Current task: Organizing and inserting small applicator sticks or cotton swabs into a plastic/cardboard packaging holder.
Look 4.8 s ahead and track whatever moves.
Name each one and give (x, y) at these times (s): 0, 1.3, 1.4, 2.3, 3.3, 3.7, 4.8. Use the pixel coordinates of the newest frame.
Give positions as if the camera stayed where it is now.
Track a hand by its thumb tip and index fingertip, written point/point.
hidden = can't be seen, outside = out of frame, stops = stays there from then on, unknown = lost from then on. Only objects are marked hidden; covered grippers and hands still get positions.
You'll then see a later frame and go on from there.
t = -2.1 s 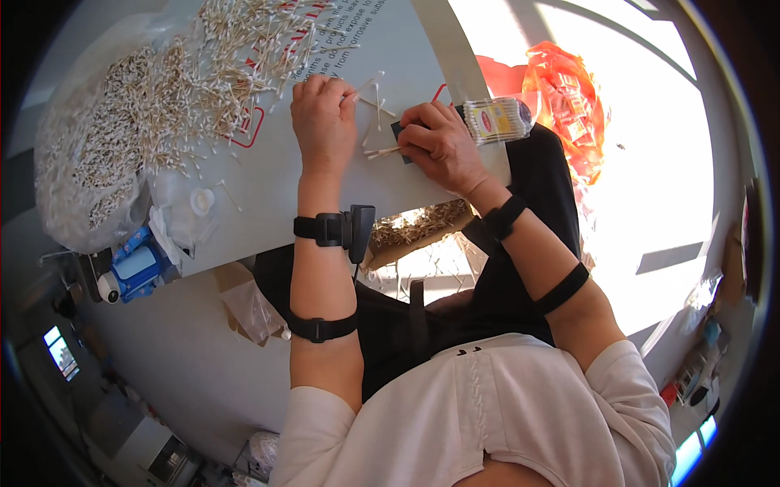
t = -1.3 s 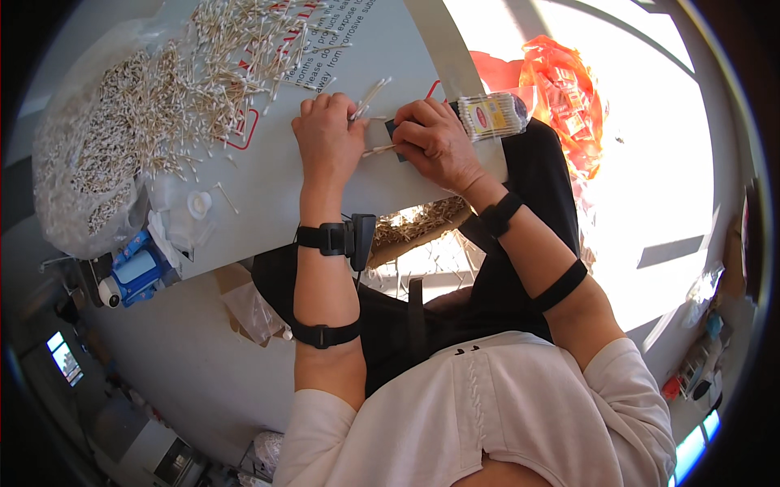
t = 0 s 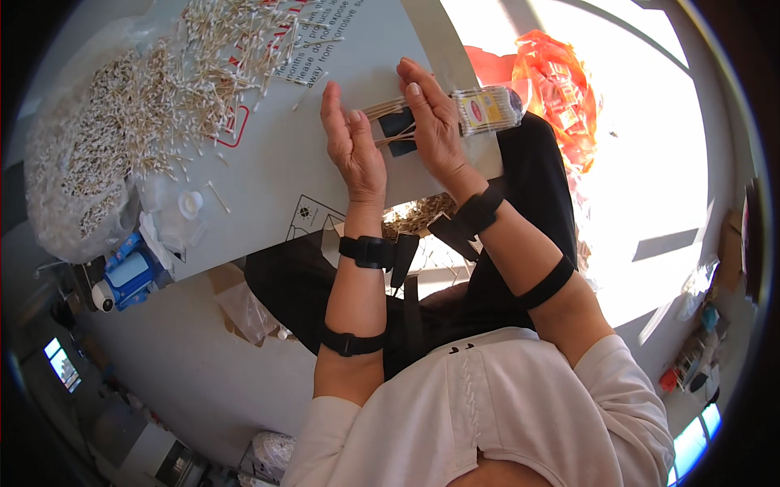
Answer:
bunch of cotton swabs: (385, 116) (381, 99) (384, 103) (393, 129) stops
left hand: (352, 110)/(331, 85) (361, 113)/(360, 93) (366, 120)/(365, 100) (383, 154)/(376, 133) (352, 108)/(337, 86) (391, 146)/(380, 104) (337, 105)/(333, 96)
right hand: (412, 85)/(407, 63) (439, 98)/(428, 82) (434, 99)/(426, 80) (434, 100)/(422, 86) (415, 87)/(404, 67) (429, 81)/(415, 67) (437, 97)/(423, 77)

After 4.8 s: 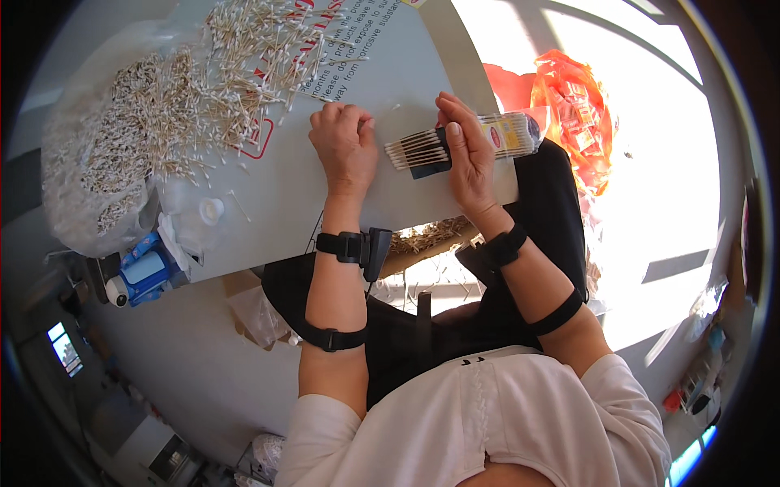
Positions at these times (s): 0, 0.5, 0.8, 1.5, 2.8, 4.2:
left hand: (359, 122)/(355, 113) (370, 97)/(368, 92) (355, 70)/(353, 66) (325, 129)/(325, 121) (351, 114)/(341, 94) (407, 136)/(378, 99)
right hand: (457, 121)/(444, 99) (452, 124)/(445, 106) (446, 126)/(440, 109) (443, 124)/(439, 109) (446, 113)/(439, 94) (452, 104)/(440, 87)

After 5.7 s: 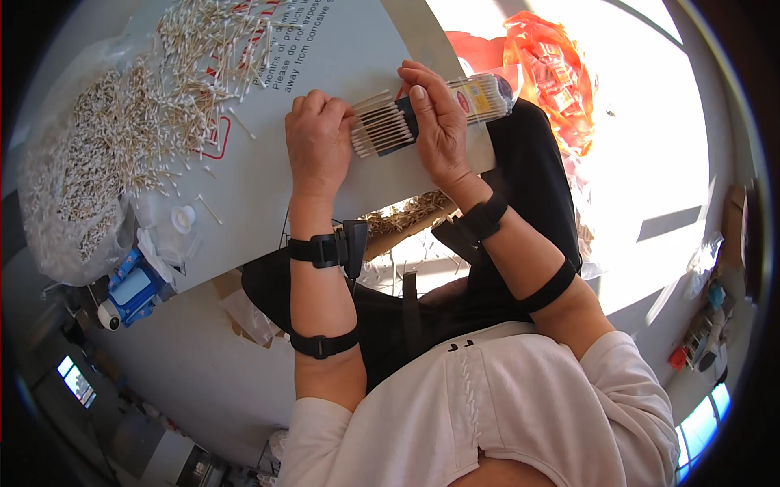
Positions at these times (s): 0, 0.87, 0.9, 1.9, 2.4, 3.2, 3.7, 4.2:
left hand: (349, 119)/(349, 114) (350, 136)/(350, 123) (349, 135)/(350, 122) (360, 133)/(322, 98) (391, 136)/(363, 92) (406, 147)/(366, 97) stops
right hand: (412, 87)/(405, 74) (419, 82)/(401, 72) (418, 82)/(402, 72) (415, 80)/(400, 61) (417, 95)/(413, 82) (419, 131)/(417, 130) (417, 131)/(415, 126) (415, 117)/(406, 109)

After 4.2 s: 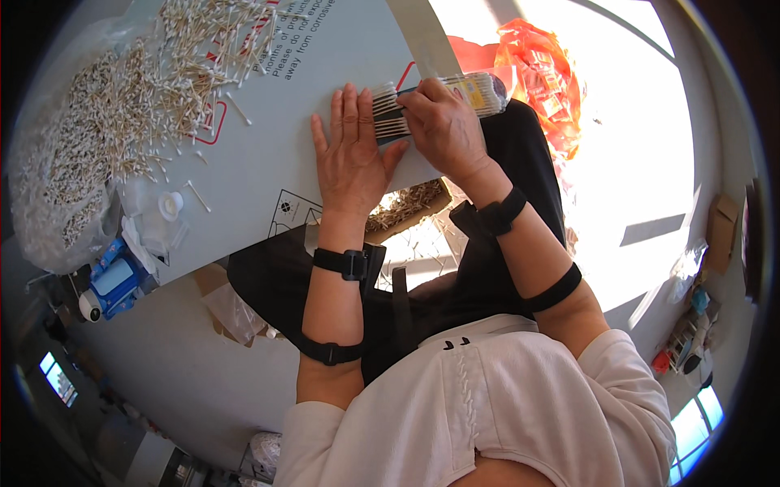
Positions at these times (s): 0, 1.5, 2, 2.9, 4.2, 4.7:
left hand: (402, 141)/(364, 90) (402, 140)/(365, 94) (403, 138)/(374, 93) (395, 131)/(359, 93) (408, 145)/(379, 94) (411, 145)/(379, 92)
right hand: (411, 111)/(403, 103) (368, 97)/(374, 90) (266, 108)/(271, 103) (393, 76)/(386, 69) (420, 134)/(401, 106) (417, 126)/(417, 122)

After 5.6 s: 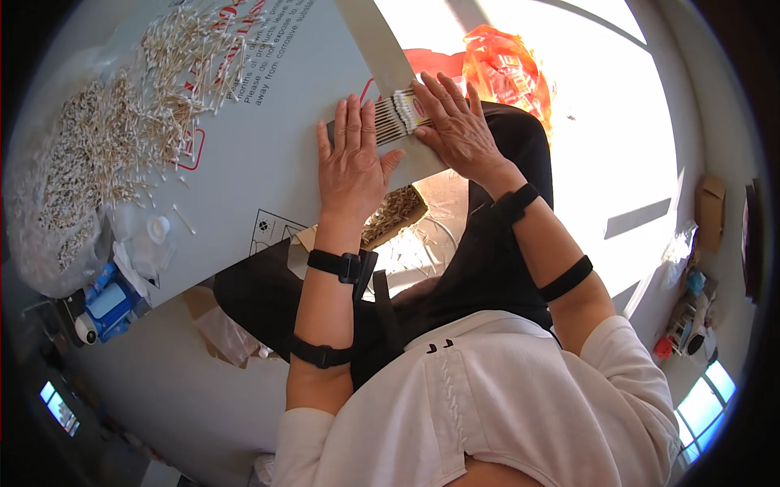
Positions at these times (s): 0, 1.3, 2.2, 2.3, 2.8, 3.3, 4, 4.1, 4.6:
dark flat card: hidden (365, 123) (342, 136) stops
bunch of cotton swabs: hidden hidden (298, 125) (305, 130) (320, 138) (308, 150) (307, 152) (312, 147) (312, 147)

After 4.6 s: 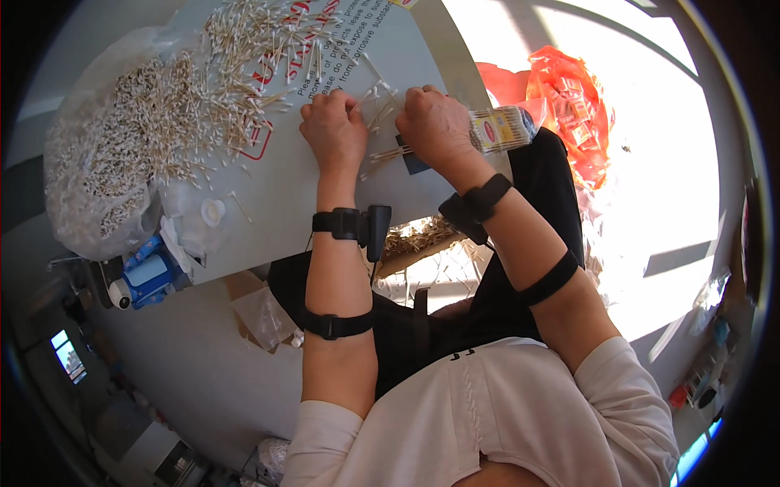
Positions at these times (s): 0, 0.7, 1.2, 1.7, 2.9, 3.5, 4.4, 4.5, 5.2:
bunch of cotton swabs: (389, 153) (386, 137) (395, 155) (398, 165) (381, 139) (396, 142) (412, 138) (415, 145) (417, 145)
left hand: (354, 112)/(349, 105) (387, 149)/(375, 134) (380, 163)/(380, 153) (380, 171)/(383, 165) (367, 148)/(336, 117) (369, 133)/(349, 110) (417, 149)/(383, 106) (427, 156)/(383, 112) (429, 152)/(381, 114)
right hand: (404, 116)/(412, 111) (409, 111)/(408, 100) (412, 106)/(409, 98) (409, 107)/(407, 99) (404, 130)/(393, 108) (411, 117)/(397, 92) (426, 115)/(416, 109) (421, 111)/(410, 107) (435, 78)/(428, 71)

